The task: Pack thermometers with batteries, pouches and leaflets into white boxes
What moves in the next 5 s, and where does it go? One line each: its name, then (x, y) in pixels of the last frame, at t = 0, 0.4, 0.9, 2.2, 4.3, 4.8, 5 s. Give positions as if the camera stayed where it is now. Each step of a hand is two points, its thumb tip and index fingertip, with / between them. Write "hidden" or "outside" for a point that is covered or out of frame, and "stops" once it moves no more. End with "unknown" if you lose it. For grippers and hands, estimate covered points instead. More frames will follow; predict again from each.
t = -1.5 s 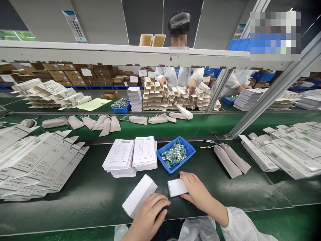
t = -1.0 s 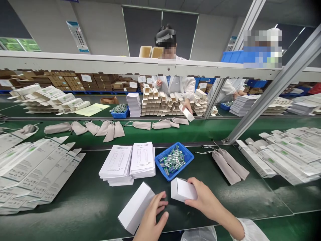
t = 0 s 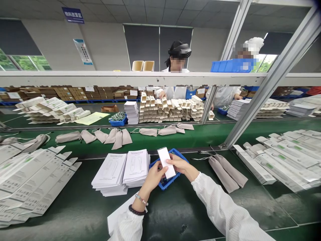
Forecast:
small white battery box: (167, 163) (168, 161) (163, 155) (161, 220) hidden hidden hidden
small white battery box: (120, 214) (120, 214) hidden (134, 207) hidden hidden hidden
left hand: (168, 166)/(167, 163) (166, 164)/(161, 165) (166, 153)/(156, 149) (129, 221)/(129, 205) unknown
right hand: (166, 161)/(163, 158) (167, 156)/(168, 152) (177, 149)/(177, 155) (159, 218)/(157, 208) outside unknown

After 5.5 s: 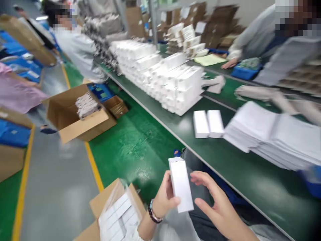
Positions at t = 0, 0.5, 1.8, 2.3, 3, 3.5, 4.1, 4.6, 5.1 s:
small white battery box: (181, 184) outside outside outside outside outside outside outside (320, 121)
blue tray of batteries: (312, 181) (312, 181) (312, 181) (312, 181) (312, 181) (312, 181) outside outside outside
left hand: (180, 201)/(177, 175) outside outside outside outside outside outside outside outside/(293, 118)
right hand: (198, 197)/(196, 178) outside outside outside outside outside outside outside outside

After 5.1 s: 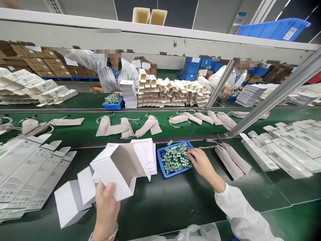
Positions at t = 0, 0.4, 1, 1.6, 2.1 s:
small white battery box: (118, 171) (112, 174) (104, 180) (103, 182) (125, 190)
left hand: (112, 177)/(111, 172) (109, 176)/(107, 173) (100, 182)/(99, 180) (103, 182)/(101, 182) (115, 190)/(115, 188)
right hand: (191, 154)/(189, 154) (173, 159)/(168, 151) (169, 147)/(165, 141) (175, 140)/(173, 142) (173, 143)/(174, 140)

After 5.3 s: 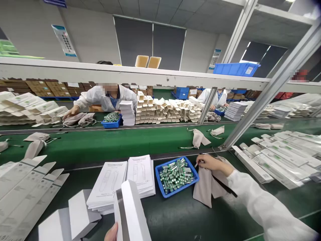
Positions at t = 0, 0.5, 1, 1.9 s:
small white battery box: (55, 228) (55, 228) (55, 228) outside
grey drawstring pouch: (204, 185) (204, 185) (207, 179) (207, 179)
right hand: (201, 164)/(198, 164) (201, 173)/(199, 162) (222, 162)/(226, 159) outside/(64, 228)

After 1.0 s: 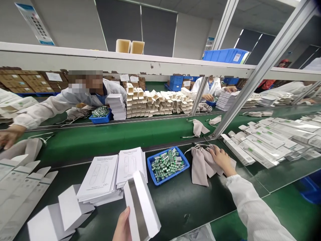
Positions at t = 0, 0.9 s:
small white battery box: (48, 226) outside
right hand: (210, 149)/(214, 146) outside/(55, 222)

